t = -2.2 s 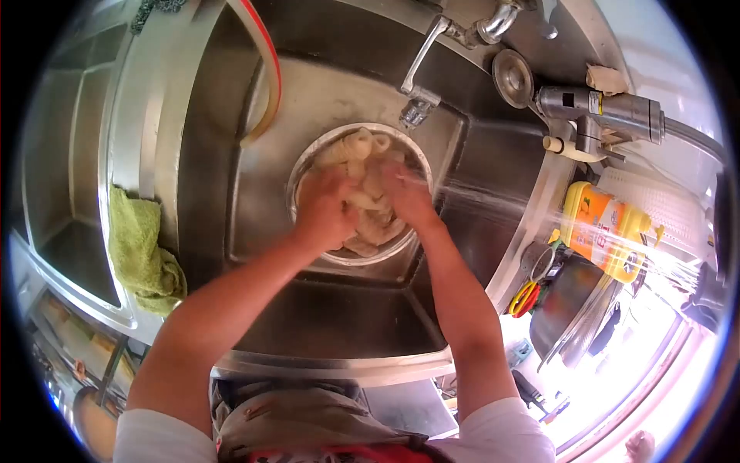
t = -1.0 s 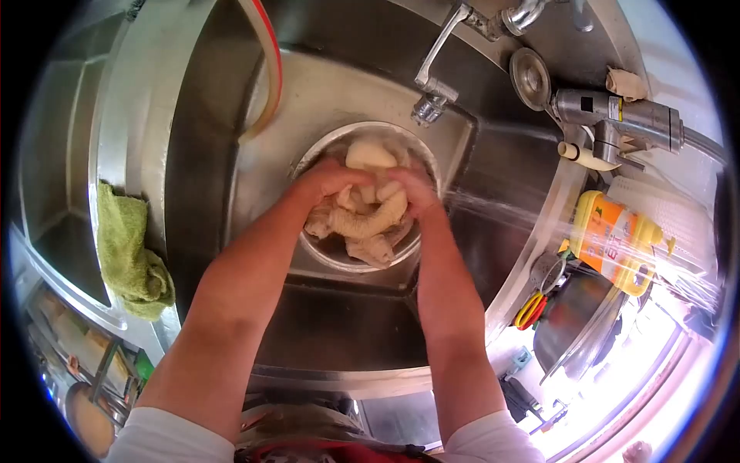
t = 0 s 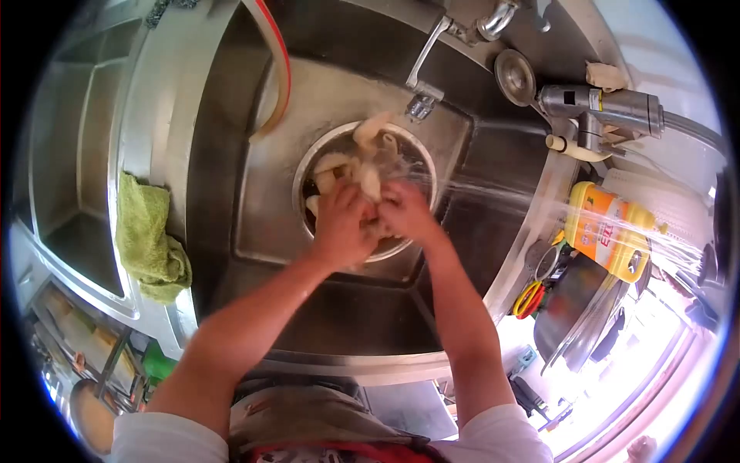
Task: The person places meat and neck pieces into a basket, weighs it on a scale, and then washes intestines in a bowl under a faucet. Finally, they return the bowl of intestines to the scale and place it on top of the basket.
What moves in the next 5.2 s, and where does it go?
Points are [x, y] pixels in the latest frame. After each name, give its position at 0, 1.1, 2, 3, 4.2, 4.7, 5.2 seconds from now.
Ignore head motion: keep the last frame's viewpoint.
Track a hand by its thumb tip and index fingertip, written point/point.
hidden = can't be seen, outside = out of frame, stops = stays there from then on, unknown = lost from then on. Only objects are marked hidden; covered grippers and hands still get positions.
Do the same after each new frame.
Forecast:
pile of pale intestines: [360, 185] [372, 196] [371, 195] [375, 173] [372, 166] [364, 171] [364, 181]
left hand: [376, 227]/[374, 194] [377, 181]/[362, 134] [377, 157]/[367, 166] [364, 188]/[360, 153] [368, 190]/[372, 144] [366, 202]/[366, 153] [375, 191]/[368, 147]
right hand: [384, 203]/[381, 189] [385, 151]/[394, 145] [388, 194]/[392, 184] [399, 134]/[410, 129] [394, 153]/[396, 146] [383, 159]/[389, 147] [377, 156]/[385, 138]

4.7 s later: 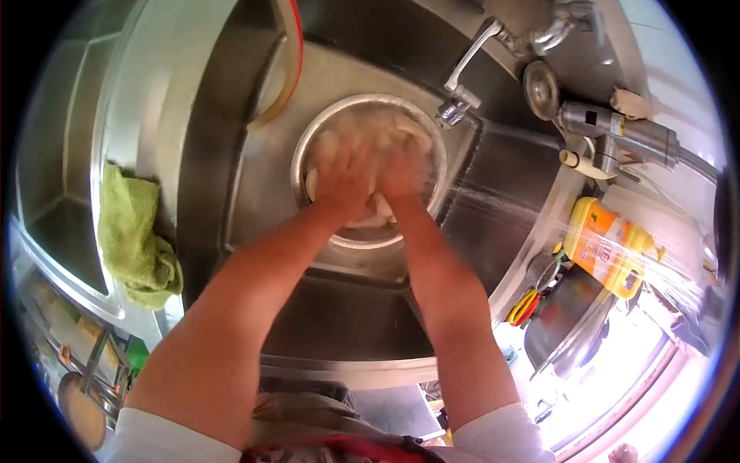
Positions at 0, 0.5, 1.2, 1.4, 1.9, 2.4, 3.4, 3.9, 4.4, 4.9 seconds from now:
pile of pale intestines: [370, 169] [368, 178] [370, 187] [366, 182] [356, 177] [362, 181] [355, 173] [358, 172] [360, 165] [368, 181]
left hand: [371, 202]/[375, 150] [381, 191]/[377, 144] [372, 203]/[371, 150] [370, 203]/[370, 175] [378, 192]/[378, 199] [395, 168]/[394, 180] [391, 196]/[395, 169] [387, 191]/[384, 179] [394, 173]/[396, 166] [391, 171]/[402, 160]
right hand: [389, 157]/[397, 145] [384, 153]/[393, 135] [401, 152]/[396, 152] [421, 182]/[413, 183] [386, 187]/[383, 194] [400, 267]/[402, 261] [380, 176]/[386, 167] [401, 160]/[400, 166] [375, 194]/[389, 181] [389, 191]/[397, 177]

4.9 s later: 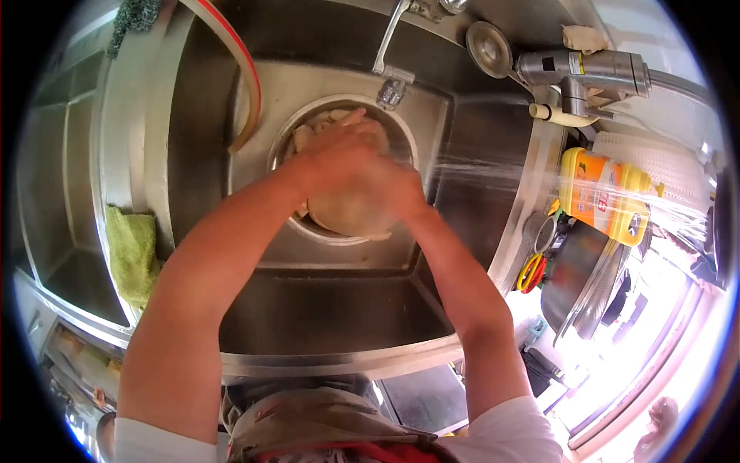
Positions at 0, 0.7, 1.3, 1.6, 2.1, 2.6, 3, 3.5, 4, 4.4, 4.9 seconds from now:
round stainless steel bowl: [343, 170] [343, 170] [343, 170] [343, 170] [343, 170] [343, 170] [351, 177] [342, 211] [312, 215] [320, 215] [325, 225]
pile of pale intestines: [343, 176] [343, 163] [337, 159] [339, 182] [352, 171] [332, 170] [349, 184] [359, 228] [323, 226] [324, 234] [371, 305]
left hand: [361, 162]/[370, 149] [338, 175]/[327, 130] [338, 110]/[349, 115] [346, 202]/[346, 162] [355, 179]/[340, 132] [356, 202]/[339, 149] [298, 197]/[286, 180] [292, 221]/[293, 207] [260, 229]/[257, 216] [272, 237]/[257, 224] [456, 138]/[455, 146]
right hand: [367, 181]/[373, 166] [361, 170]/[373, 150] [368, 115]/[350, 118] [358, 198]/[355, 174] [353, 164]/[364, 150] [346, 143]/[361, 117] [379, 153]/[388, 131] [338, 178]/[346, 158] [393, 156]/[384, 153] [441, 134]/[436, 141] [472, 176]/[454, 165]

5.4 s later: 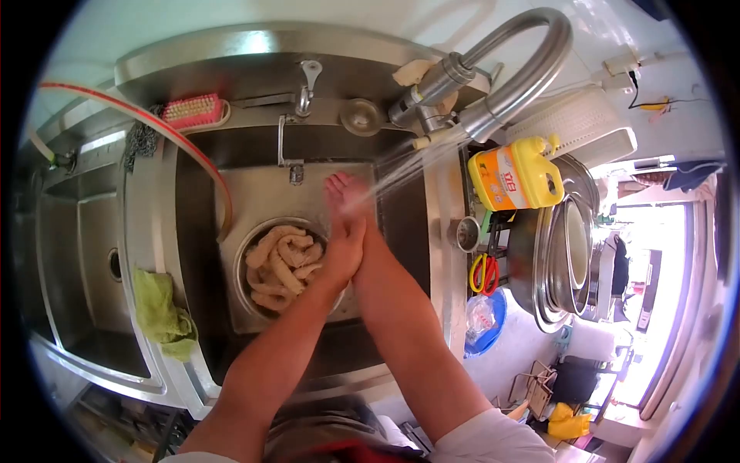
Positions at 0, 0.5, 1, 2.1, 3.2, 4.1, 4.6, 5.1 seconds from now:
round stainless steel bowl: [286, 270] [286, 270] [288, 275] [285, 269] [284, 303] [304, 305] [314, 306] [316, 306]
pile of pale intestines: [282, 266] [282, 266] [284, 274] [278, 265] [285, 302] [302, 306] [310, 306] [310, 305]
left hand: [357, 220]/[347, 204] [310, 207]/[311, 216] [257, 292]/[254, 296] [250, 288]/[245, 277] [261, 320]/[261, 309] [276, 317]/[272, 306] [284, 319]/[281, 307] [287, 317]/[284, 307]
right hand: [345, 179]/[338, 175] [407, 169]/[396, 170] [431, 121]/[426, 127] [276, 257]/[287, 232] [267, 294]/[272, 267] [270, 299]/[275, 268] [273, 293]/[280, 266] [274, 292]/[279, 270]

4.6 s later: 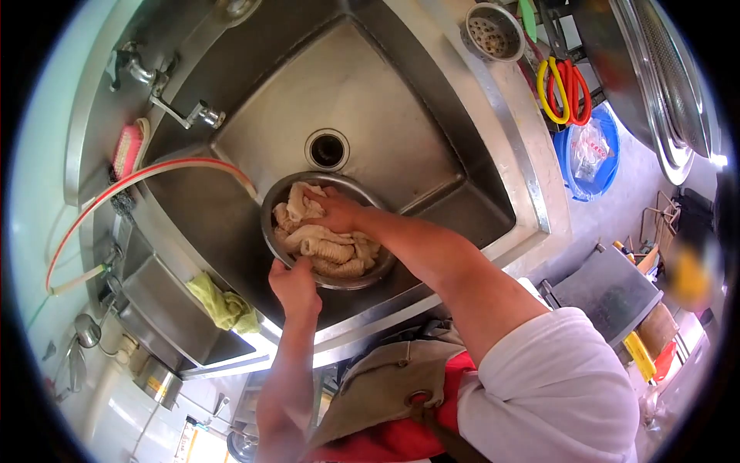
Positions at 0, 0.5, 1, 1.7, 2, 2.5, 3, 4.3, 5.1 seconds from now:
round stainless steel bowl: [330, 230] [330, 230] [328, 230] [318, 228] [322, 212] [299, 285] [226, 350] [294, 417] [533, 430]
pile of pale intestines: [324, 233] [324, 232] [322, 232] [314, 226] [321, 208] [297, 281] [224, 349] [292, 417] [535, 430]
left hand: [307, 259]/[301, 245] [307, 256]/[302, 245] [305, 259]/[300, 248] [291, 268]/[283, 255] [299, 254]/[292, 251] [264, 328]/[257, 309] [193, 350]/[191, 343] [362, 392]/[355, 371] [556, 429]/[558, 418]
right hand: [304, 225]/[306, 188] [307, 222]/[309, 192] [308, 227]/[307, 201] [295, 220]/[302, 198] [344, 154]/[357, 159] [369, 217]/[377, 212] [284, 355]/[284, 342] [344, 426]/[346, 415] [513, 439]/[512, 436]

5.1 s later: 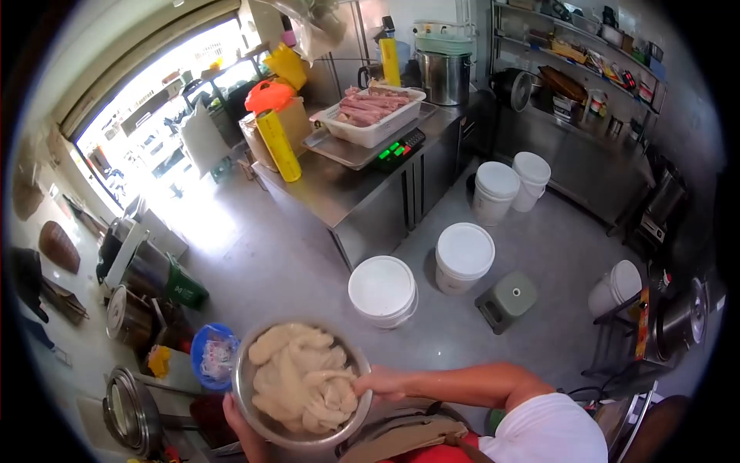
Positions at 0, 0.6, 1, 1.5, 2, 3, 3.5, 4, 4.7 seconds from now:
round stainless steel bowl: [302, 384] [348, 189] [351, 141] [334, 187] [338, 186] [372, 75] [366, 84] stops
pile of pale intestines: [302, 380] [345, 188] [351, 142] [332, 186] [335, 185] [370, 74] [366, 83] stops
left hand: [242, 391]/[249, 384] [337, 211]/[351, 206] [294, 213]/[313, 196] [324, 225]/[317, 218] [340, 267]/[337, 267] [381, 309]/[385, 308] [396, 332]/[400, 332] [383, 342]/[388, 345] [381, 343]/[379, 348]
right hand: [352, 390]/[351, 392] [391, 203]/[385, 202] [394, 143]/[386, 145] [379, 180]/[367, 187] [382, 180]/[369, 187] [398, 75]/[390, 80] [389, 83]/[386, 84] [390, 79]/[389, 83] [391, 81]/[392, 83]

